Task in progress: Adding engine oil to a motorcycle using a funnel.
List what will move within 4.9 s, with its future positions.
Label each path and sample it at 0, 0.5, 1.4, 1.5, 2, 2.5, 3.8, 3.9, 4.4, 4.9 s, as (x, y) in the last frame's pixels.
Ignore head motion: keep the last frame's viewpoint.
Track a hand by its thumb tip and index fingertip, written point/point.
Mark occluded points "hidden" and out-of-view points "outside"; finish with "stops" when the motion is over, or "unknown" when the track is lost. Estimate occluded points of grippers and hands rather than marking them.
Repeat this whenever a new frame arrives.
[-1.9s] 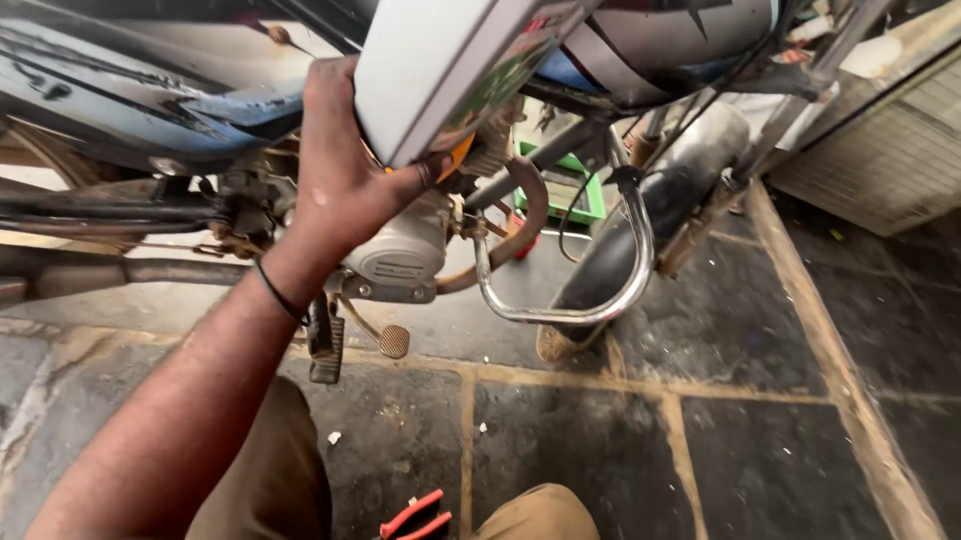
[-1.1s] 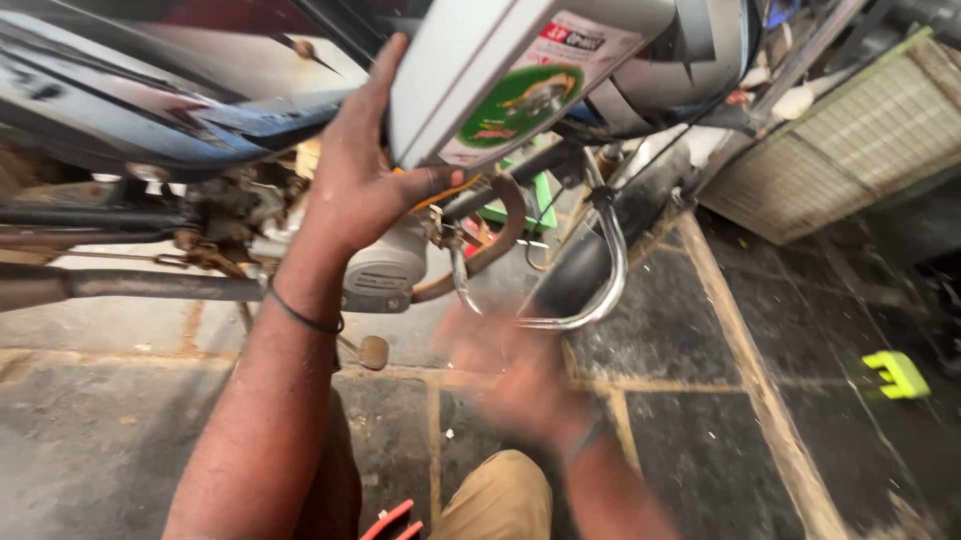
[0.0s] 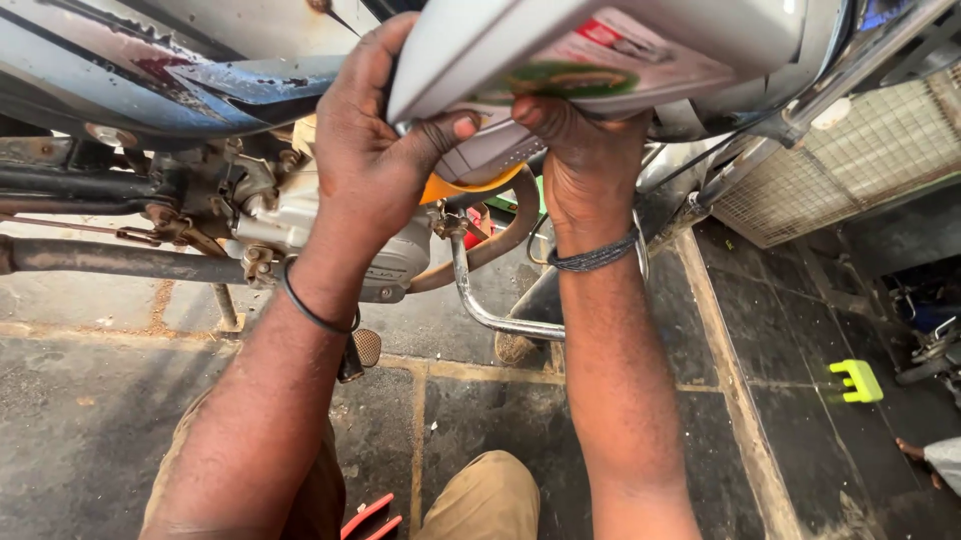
grey engine oil bottle: (586, 63) (591, 53) (496, 38) (495, 36) (493, 38) (514, 43) (558, 40) (557, 38) (574, 35) (522, 23)
left hand: (481, 127)/(427, 35) (491, 122)/(419, 3) (432, 123)/outside (429, 125)/outside (434, 128)/outside (438, 121)/outside (421, 123)/outside (425, 128)/(387, 0) (435, 134)/(392, 1) (435, 125)/outside
right hand: (528, 120)/(568, 51) (543, 130)/(549, 86) (533, 76)/(552, 22) (533, 74)/(554, 18) (533, 76)/(563, 16) (548, 99)/(557, 43) (665, 58)/outside (666, 55)/outside (668, 34)/outside (596, 51)/outside

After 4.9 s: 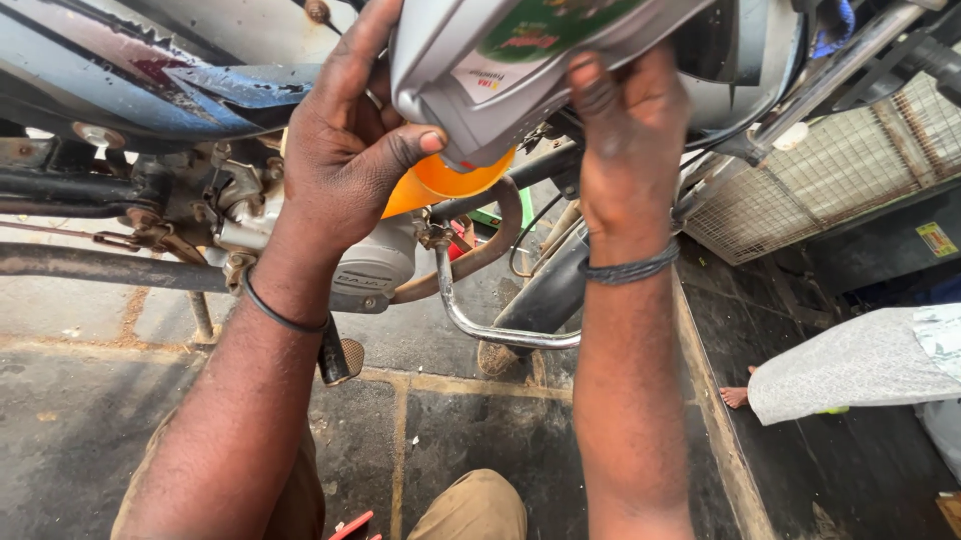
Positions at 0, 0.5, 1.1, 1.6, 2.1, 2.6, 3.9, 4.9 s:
grey engine oil bottle: (522, 57) (497, 59) (532, 62) (583, 63) (592, 61) (622, 60) (526, 63) (507, 70)
left hand: (440, 146)/(387, 16) (431, 147)/outside (435, 152)/(394, 22) (445, 143)/(406, 36) (448, 147)/(417, 28) (460, 166)/(421, 30) (454, 158)/(388, 18) (455, 162)/(397, 22)
right hand: (591, 85)/(592, 32) (541, 95)/(553, 43) (546, 116)/(558, 71) (544, 141)/(589, 78) (537, 145)/(585, 84) (537, 138)/(569, 107) (520, 133)/(585, 73) (524, 136)/(593, 75)

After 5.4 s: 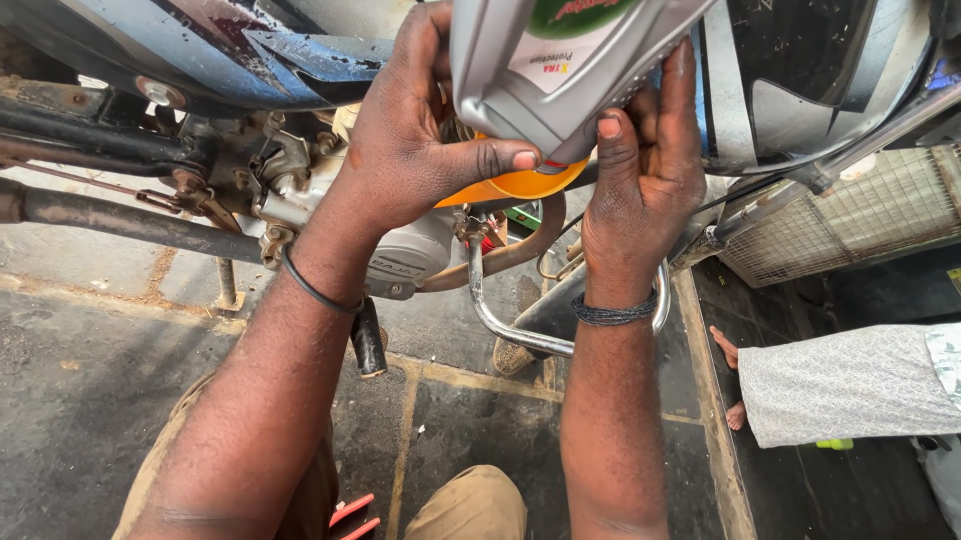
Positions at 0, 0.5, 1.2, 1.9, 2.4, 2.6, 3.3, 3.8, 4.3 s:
grey engine oil bottle: (568, 63) (599, 52) (687, 62) (670, 56) (697, 74) (740, 197) (670, 377) (603, 411) (522, 414)
left hand: (532, 167)/(491, 15) (524, 171)/outside (530, 155)/(489, 8) (534, 158)/(490, 8) (533, 176)/(497, 13) (545, 193)/(540, 58) (673, 414)/(663, 274) (585, 411)/(631, 373) (481, 371)/(483, 330)
right hand: (605, 129)/(677, 56) (591, 131)/(658, 74) (583, 150)/(645, 120) (591, 145)/(655, 96) (592, 161)/(651, 117) (607, 204)/(667, 163) (637, 354)/(680, 330) (567, 448)/(609, 420) (522, 420)/(538, 417)

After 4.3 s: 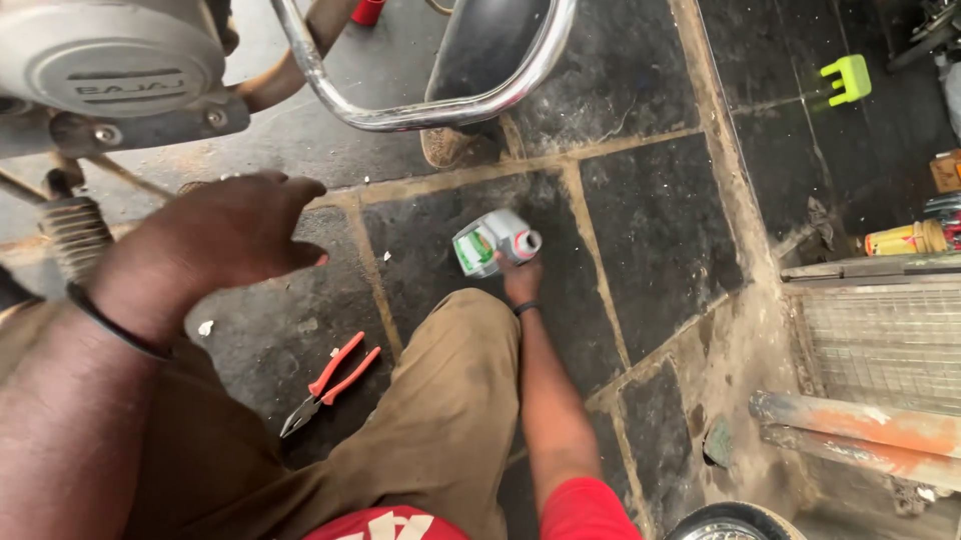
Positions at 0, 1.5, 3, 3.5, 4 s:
grey engine oil bottle: (494, 245) (427, 321) stops
small dirty rag: hidden outside (136, 294) (73, 285) (6, 275)
left hand: (326, 260)/(319, 189) outside (135, 304)/(115, 264) (109, 319)/(85, 284) (111, 312)/(81, 279)
right hand: (495, 252)/(517, 238) (451, 63)/(574, 1) (215, 111)/(219, 47) outside outside

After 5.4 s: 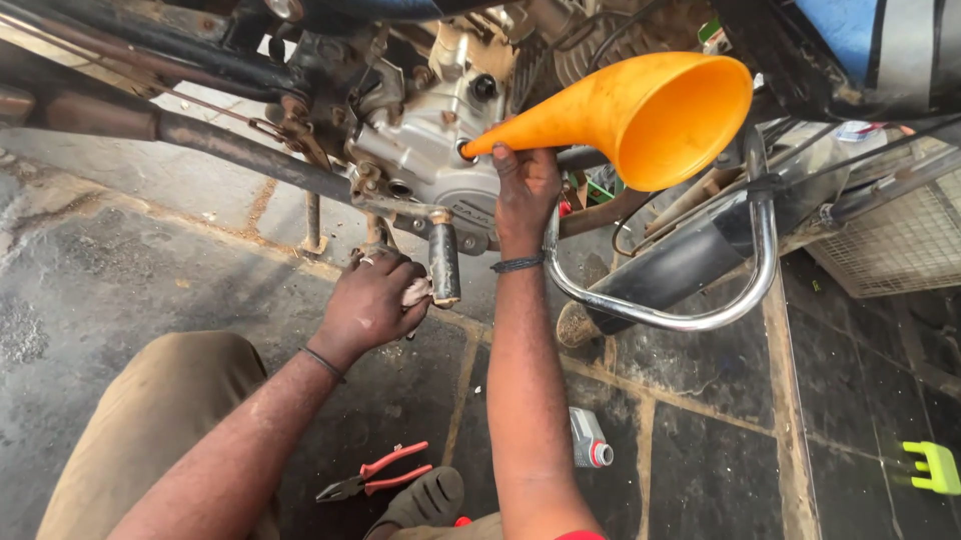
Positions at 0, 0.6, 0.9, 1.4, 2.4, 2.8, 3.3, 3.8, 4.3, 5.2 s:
orange plastic funnel: (638, 116) (652, 131) (646, 134) (649, 135) (651, 142) (650, 144) (651, 145) stops

